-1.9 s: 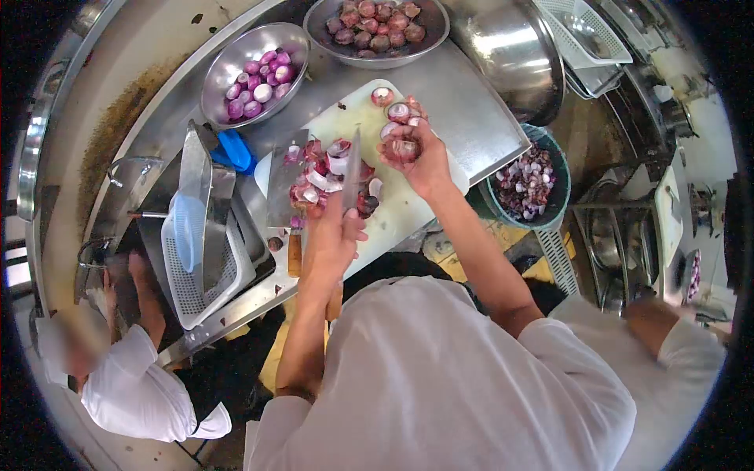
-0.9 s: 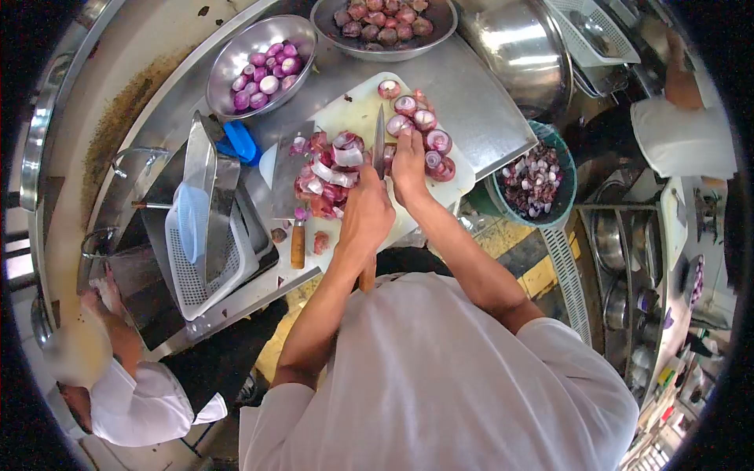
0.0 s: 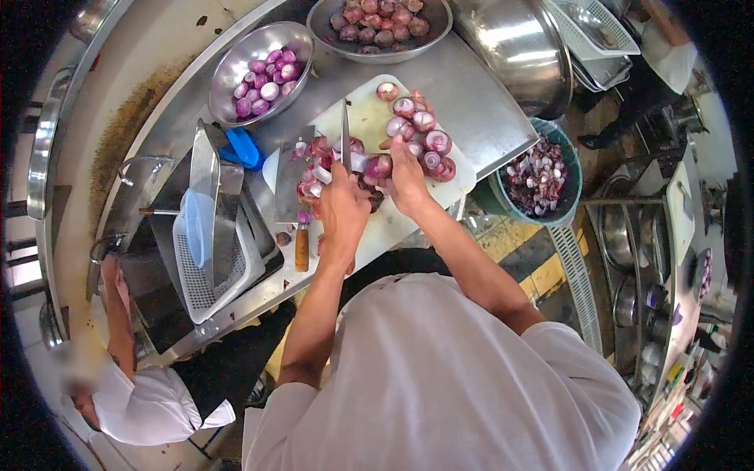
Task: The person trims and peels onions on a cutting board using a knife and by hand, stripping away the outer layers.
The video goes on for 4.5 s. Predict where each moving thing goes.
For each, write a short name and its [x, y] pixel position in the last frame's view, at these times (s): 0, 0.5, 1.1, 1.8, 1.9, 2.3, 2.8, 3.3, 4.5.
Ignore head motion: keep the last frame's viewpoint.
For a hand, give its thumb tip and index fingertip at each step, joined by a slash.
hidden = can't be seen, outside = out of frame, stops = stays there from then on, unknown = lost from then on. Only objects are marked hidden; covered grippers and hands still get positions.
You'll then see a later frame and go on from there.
pointed knife with wooden handle: [346, 183] [325, 191] [337, 187] [356, 194] [356, 193] [331, 186] [297, 209] [279, 224] [382, 193]
small red onion: [378, 168] [377, 169] [370, 176] [379, 173] [377, 174] [373, 182] [329, 106] hidden hidden
oblong red onion: [432, 160] [432, 160] [432, 160] [432, 160] [432, 160] [432, 160] [431, 159] [429, 157] [406, 154]
left hand: [358, 185]/[349, 180] [326, 185]/[324, 172] [343, 182]/[342, 176] [360, 192]/[358, 160] [361, 192]/[360, 163] [335, 182]/[334, 173] [311, 205]/[295, 169] [285, 216]/[270, 196] [387, 193]/[384, 187]
right hand: [393, 139]/[381, 149] [386, 165]/[371, 151] [380, 177]/[366, 159] [375, 175]/[368, 156] [373, 177]/[368, 156] [382, 182]/[365, 163] [340, 98]/[328, 96] [423, 170]/[428, 147] [419, 134]/[417, 123]

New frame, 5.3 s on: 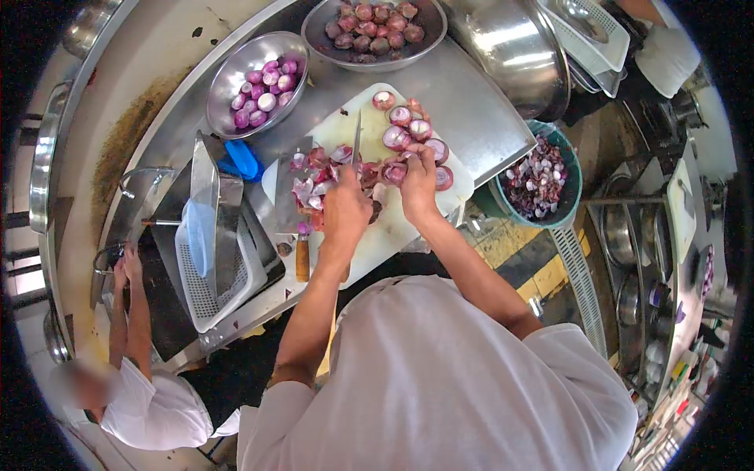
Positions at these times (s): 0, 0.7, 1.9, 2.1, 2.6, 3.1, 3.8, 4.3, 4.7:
pointed knife with wooden handle: [352, 191] [352, 189] [339, 191] [334, 192] [341, 197] [346, 198] [343, 193] [362, 207] [358, 197]
oblong red onion: [395, 173] [376, 179] [386, 186] [383, 187] [378, 197] [378, 195] [389, 190] [389, 194] [389, 197]
left hand: [357, 192]/[353, 172] [359, 193]/[354, 183] [348, 189]/[346, 182] [336, 190]/[336, 172] [348, 190]/[348, 179] [360, 195]/[356, 179] [346, 186]/[346, 170] [369, 214]/[382, 186] [360, 207]/[366, 188]
right hand: [412, 155]/[409, 146] [388, 167]/[380, 161] [384, 190]/[375, 171] [386, 190]/[378, 171] [389, 192]/[371, 182] [388, 190]/[375, 183] [400, 192]/[384, 175] [389, 196]/[382, 188] [388, 205]/[384, 193]

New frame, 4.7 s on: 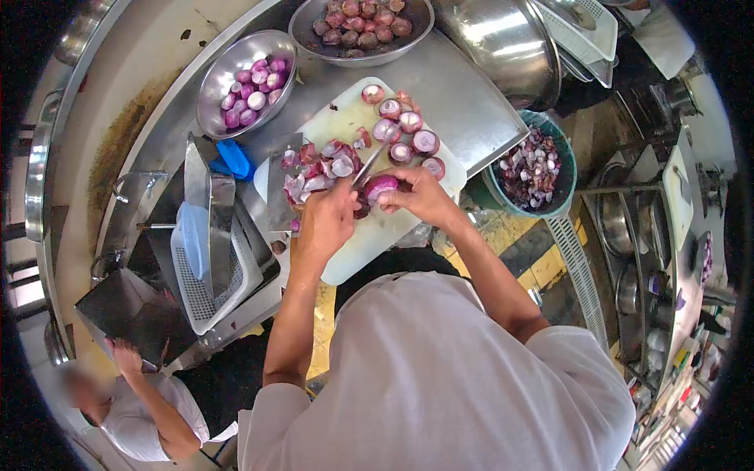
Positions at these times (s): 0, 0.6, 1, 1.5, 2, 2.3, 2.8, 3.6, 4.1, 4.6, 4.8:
pointed knife with wooden handle: [349, 191] [352, 200] [349, 193] [361, 195] [366, 183] [352, 177] [332, 176] [314, 181] [273, 213] [304, 211] [323, 218]
oblong red onion: [379, 188] [381, 187] [375, 191] [383, 189] [392, 187] [400, 187] [359, 191] [389, 185] hidden hidden hidden
round red onion: [410, 120] [410, 120] [410, 120] [410, 120] [410, 120] [410, 120] [410, 120] [410, 120] [409, 118] [409, 116] [418, 107]
left hand: [351, 201]/[356, 181] [354, 202]/[361, 180] [347, 203]/[355, 175] [360, 202]/[372, 174] [369, 194]/[375, 172] [357, 177]/[359, 167] [339, 176]/[341, 168] [313, 179]/[315, 168] [271, 203]/[272, 195] [304, 198]/[302, 183] [328, 203]/[329, 191]
right hand: [378, 198]/[374, 186] [379, 193]/[372, 184] [376, 201]/[370, 190] [378, 198]/[375, 192] [388, 199]/[384, 182] [400, 204]/[394, 173] [401, 199]/[393, 178] [398, 180]/[381, 169] [332, 95]/[337, 74] [412, 129]/[408, 97] [424, 103]/[414, 98]

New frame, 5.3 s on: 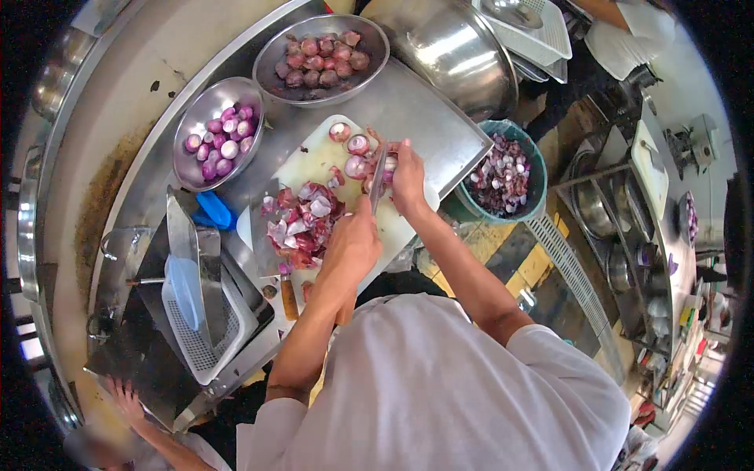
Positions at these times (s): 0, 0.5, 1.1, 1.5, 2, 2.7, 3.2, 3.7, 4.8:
pointed knife with wooden handle: [368, 221] [369, 204] [348, 211] [364, 202] [328, 198] [338, 209] [334, 228] [324, 238] [324, 233]
round red onion: [388, 167] [382, 184] [387, 185] [378, 190] [381, 199] [371, 207] [357, 218] [348, 235] [367, 234]
left hand: [372, 221]/[367, 211] [376, 208]/[366, 193] [355, 208]/[349, 188] [369, 212]/[360, 187] [334, 201]/[332, 193] [343, 213]/[345, 202] [332, 231]/[329, 212] [327, 243]/[329, 237] [331, 236]/[333, 231]
right hand: [404, 140]/[382, 151] [399, 161]/[378, 163] [406, 160]/[384, 174] [396, 166]/[378, 178] [373, 202]/[371, 185] [373, 218]/[365, 193] [360, 220]/[353, 207] [351, 238]/[339, 221] [358, 220]/[357, 227]

